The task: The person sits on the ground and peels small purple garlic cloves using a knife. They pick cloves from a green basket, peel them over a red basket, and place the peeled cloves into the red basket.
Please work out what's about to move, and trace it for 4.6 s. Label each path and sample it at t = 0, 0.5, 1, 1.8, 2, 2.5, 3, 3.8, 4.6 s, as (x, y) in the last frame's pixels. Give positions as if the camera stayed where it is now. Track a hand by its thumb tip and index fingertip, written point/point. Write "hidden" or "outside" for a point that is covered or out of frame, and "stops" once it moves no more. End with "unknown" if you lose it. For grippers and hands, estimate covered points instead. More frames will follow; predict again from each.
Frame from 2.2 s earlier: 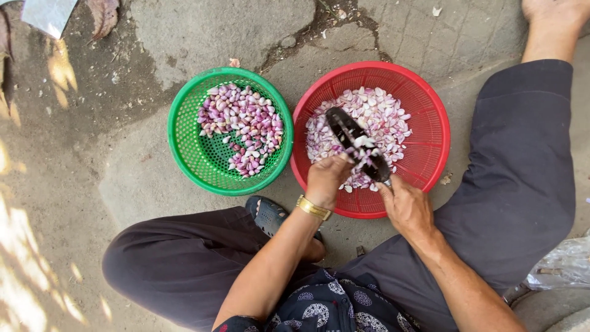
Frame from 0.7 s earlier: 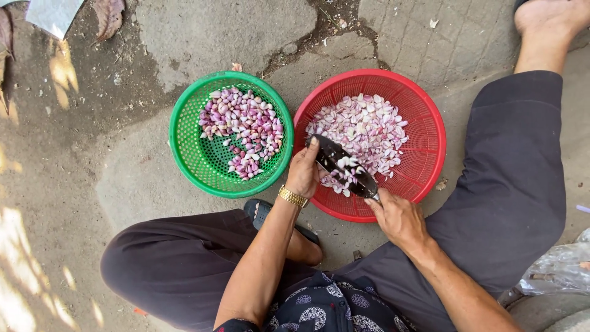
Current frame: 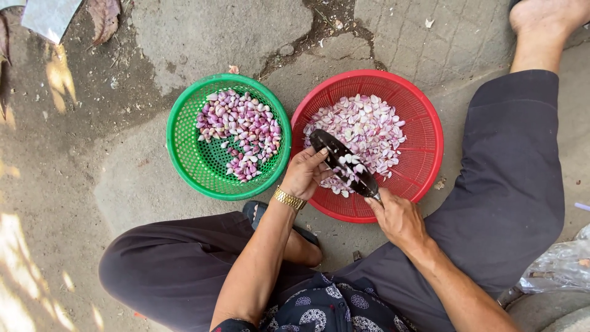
black slicing knife: (345, 164) (344, 164) (357, 147) (352, 149) (349, 152) (349, 152) (345, 162) (347, 158) (355, 146)
left hand: (324, 151)/(329, 150) (323, 154)/(326, 156) (338, 165)/(337, 157) (267, 133)/(269, 135) (300, 137)/(305, 140) (323, 148)/(338, 154) (325, 148)/(329, 156) (333, 154)/(336, 161) (256, 156)/(251, 156)
right hand: (371, 201)/(377, 200) (370, 201)/(377, 202) (374, 187)/(384, 191) (372, 187)/(378, 190) (370, 190)/(378, 192) (373, 190)/(380, 191) (371, 200)/(379, 201) (371, 196)/(380, 197) (372, 187)/(381, 192)

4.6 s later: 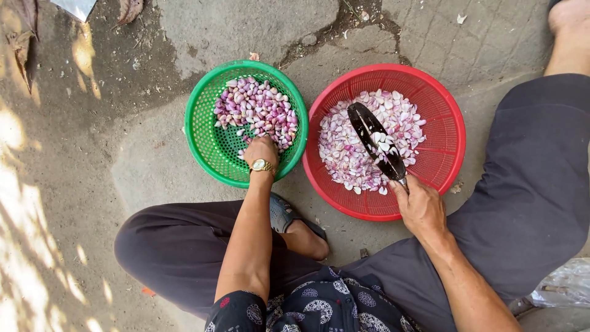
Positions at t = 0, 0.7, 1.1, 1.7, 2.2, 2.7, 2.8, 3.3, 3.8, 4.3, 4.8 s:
black slicing knife: (377, 143) (370, 150) (371, 150) (365, 159) (375, 146) (388, 142) (385, 141) (381, 142) (362, 162) (371, 154) (368, 160)
left hand: (273, 147)/(268, 146) (316, 127)/(337, 135) (350, 143)/(361, 153) (348, 150)/(353, 144) (366, 163)/(365, 159) (274, 142)/(271, 147) (278, 148)/(271, 149) (290, 123)/(295, 123) (335, 130)/(346, 138) (356, 145)/(365, 150) (355, 151)/(359, 147)
right hand: (391, 185)/(400, 191) (391, 190)/(396, 193) (393, 190)/(397, 194) (389, 199)/(397, 199) (396, 187)/(401, 193) (400, 184)/(406, 191) (398, 184)/(404, 189) (396, 183)/(400, 191) (387, 199)/(394, 197) (393, 192)/(396, 197) (390, 200)/(397, 202)

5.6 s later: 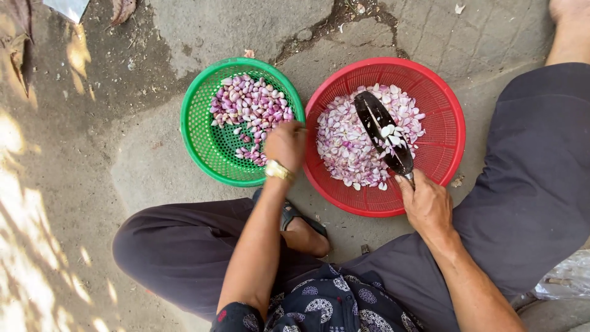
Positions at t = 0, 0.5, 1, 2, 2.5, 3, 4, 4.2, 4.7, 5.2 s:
black slicing knife: (384, 135) (377, 138) (368, 146) (362, 156) (372, 145) (370, 148) stops
left hand: (301, 129)/(302, 127) (273, 148)/(266, 143) (322, 126)/(328, 131) (347, 144)/(351, 140) (358, 150)/(363, 152) (349, 137)/(341, 132) (321, 124)/(326, 128) (318, 124)/(339, 132) (353, 144)/(359, 149) (348, 145)/(353, 145)
right hand: (398, 179)/(406, 185) (392, 181)/(401, 185) (388, 187)/(396, 186) (389, 195)/(393, 196) (393, 186)/(399, 188) (390, 188)/(398, 192) (391, 186)/(397, 192) (393, 187)/(396, 192) (390, 186)/(396, 187) (388, 190)/(396, 189)

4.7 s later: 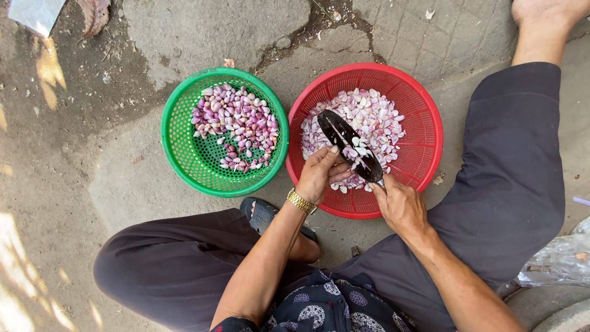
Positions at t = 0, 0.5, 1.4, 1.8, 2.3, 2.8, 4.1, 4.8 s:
black slicing knife: (351, 148) (350, 152) (349, 153) (347, 157) (356, 145) (350, 156) (360, 133) (341, 161)
left hand: (335, 147)/(342, 151) (331, 148)/(336, 148) (333, 144)/(336, 155) (332, 145)/(337, 142) (342, 147)/(349, 155) (330, 148)/(335, 146) (247, 153)/(242, 152) (304, 132)/(322, 136)
right hand: (375, 186)/(381, 187) (372, 190)/(381, 189) (373, 192)/(382, 193) (375, 196)/(380, 197) (377, 186)/(384, 191) (374, 195)/(383, 197) (378, 176)/(391, 168) (367, 196)/(375, 190)

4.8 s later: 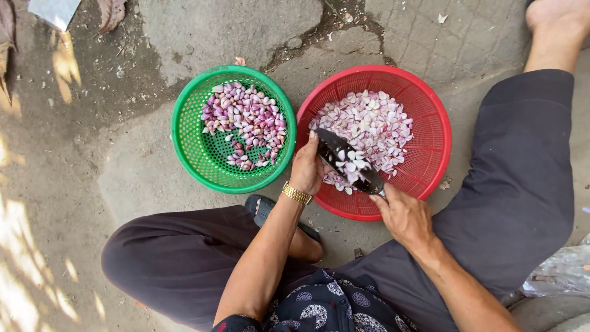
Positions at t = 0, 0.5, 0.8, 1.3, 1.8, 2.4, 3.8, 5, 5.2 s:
black slicing knife: (349, 162) (359, 150) (353, 158) (366, 143) (367, 140) (356, 150) (358, 149) (370, 141) (370, 139)
left hand: (313, 132)/(332, 137) (338, 144)/(348, 152) (338, 148)/(342, 147) (353, 161)/(354, 164) (251, 152)/(250, 156) (293, 136)/(298, 131) (338, 141)/(346, 146) (351, 165)/(347, 153) (272, 133)/(269, 134)
right hand: (375, 198)/(383, 193) (382, 188)/(386, 189) (379, 197)/(385, 195) (382, 185)/(391, 185) (383, 180)/(391, 187) (379, 189)/(386, 185) (382, 187)/(386, 189) (384, 183)/(393, 188) (384, 182)/(394, 188)

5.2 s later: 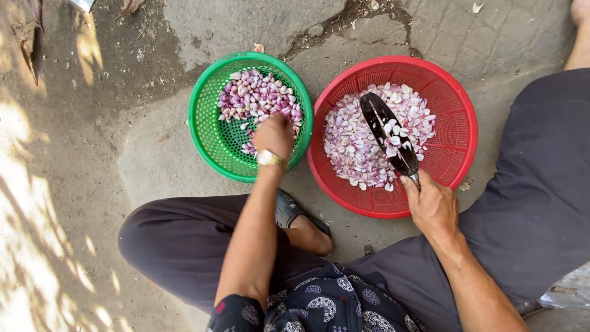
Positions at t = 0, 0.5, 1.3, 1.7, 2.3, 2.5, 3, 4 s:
black slicing knife: (390, 136) (384, 137) (368, 153) (368, 154) (370, 152) (374, 148) (379, 141) (377, 141)
left hand: (288, 124)/(284, 125) (273, 134)/(267, 134) (335, 129)/(351, 139) (348, 136)/(353, 138) (352, 140)/(356, 145) (357, 137)/(360, 143) (265, 144)/(264, 146) (355, 143)/(362, 145)
right hand: (402, 180)/(411, 187) (399, 179)/(408, 183) (393, 193)/(400, 191) (394, 192)/(399, 191) (394, 192)/(401, 190) (394, 190)/(403, 190) (396, 183)/(405, 186) (399, 183)/(400, 185)

